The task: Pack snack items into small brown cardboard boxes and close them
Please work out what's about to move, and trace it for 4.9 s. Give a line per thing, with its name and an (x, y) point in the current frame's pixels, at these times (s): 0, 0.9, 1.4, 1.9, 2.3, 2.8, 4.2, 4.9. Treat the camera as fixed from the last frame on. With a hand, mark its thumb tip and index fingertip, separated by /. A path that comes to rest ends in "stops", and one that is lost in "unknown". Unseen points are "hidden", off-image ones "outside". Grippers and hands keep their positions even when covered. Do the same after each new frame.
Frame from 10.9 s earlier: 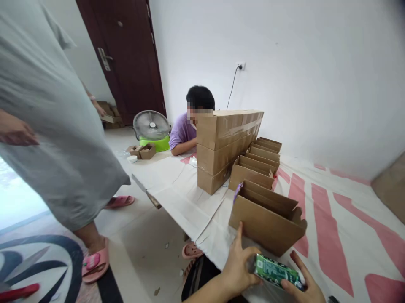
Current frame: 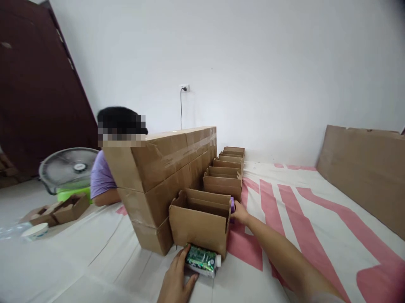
green drink carton: (202, 260) (203, 262) (206, 260) (202, 258) (203, 257) (203, 255) (196, 248) (196, 248)
small open cardboard box: (201, 221) (201, 221) (201, 221) (201, 222) (201, 221) (206, 214) stops
taped cardboard box with flaps: hidden (124, 277) (124, 277) (124, 277) (124, 277) (124, 277) (134, 285) outside
left hand: (190, 272)/(188, 247) (188, 272)/(191, 245) (191, 274)/(194, 246) (199, 276)/(198, 265) (204, 273)/(206, 273) (203, 276)/(209, 264) (79, 300)/(83, 292) (193, 299)/(204, 282)

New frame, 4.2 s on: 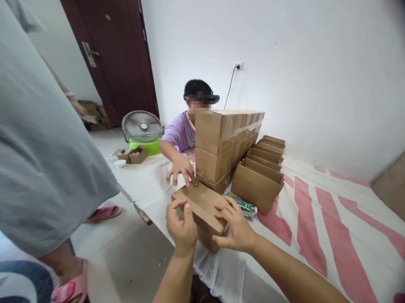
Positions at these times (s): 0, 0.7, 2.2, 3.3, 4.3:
taped cardboard box with flaps: (202, 212) (287, 276) (300, 294) (299, 288) (298, 287)
dark utility knife: hidden hidden (305, 258) (344, 287) hidden
left hand: (187, 204)/(186, 202) (253, 233)/(257, 228) (269, 256)/(275, 240) (268, 256)/(272, 238) (269, 254)/(272, 238)
right hand: (213, 241)/(215, 219) outside/(323, 297) (331, 270)/(311, 250) (369, 298)/(333, 282) (323, 277)/(315, 269)

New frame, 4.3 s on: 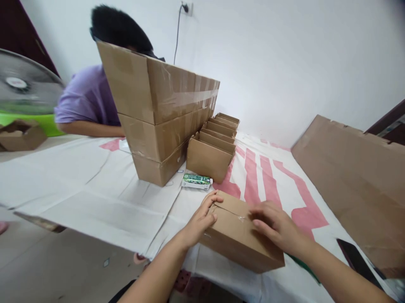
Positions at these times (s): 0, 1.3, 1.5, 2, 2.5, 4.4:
taped cardboard box with flaps: (240, 231) (243, 231) (246, 235) (248, 236) (252, 235) (261, 248)
pack of wet wipes: hidden hidden hidden (249, 232) (249, 232) (267, 247)
left hand: (218, 216)/(222, 202) (217, 213)/(218, 194) (218, 213)/(217, 192) (214, 223)/(214, 227) (210, 239)/(222, 243) (232, 245)/(221, 250)
right hand: (256, 219)/(252, 215) (306, 291)/(303, 285) (296, 259)/(296, 261) (277, 251)/(269, 256) (273, 251)/(268, 221) (234, 253)/(232, 246)

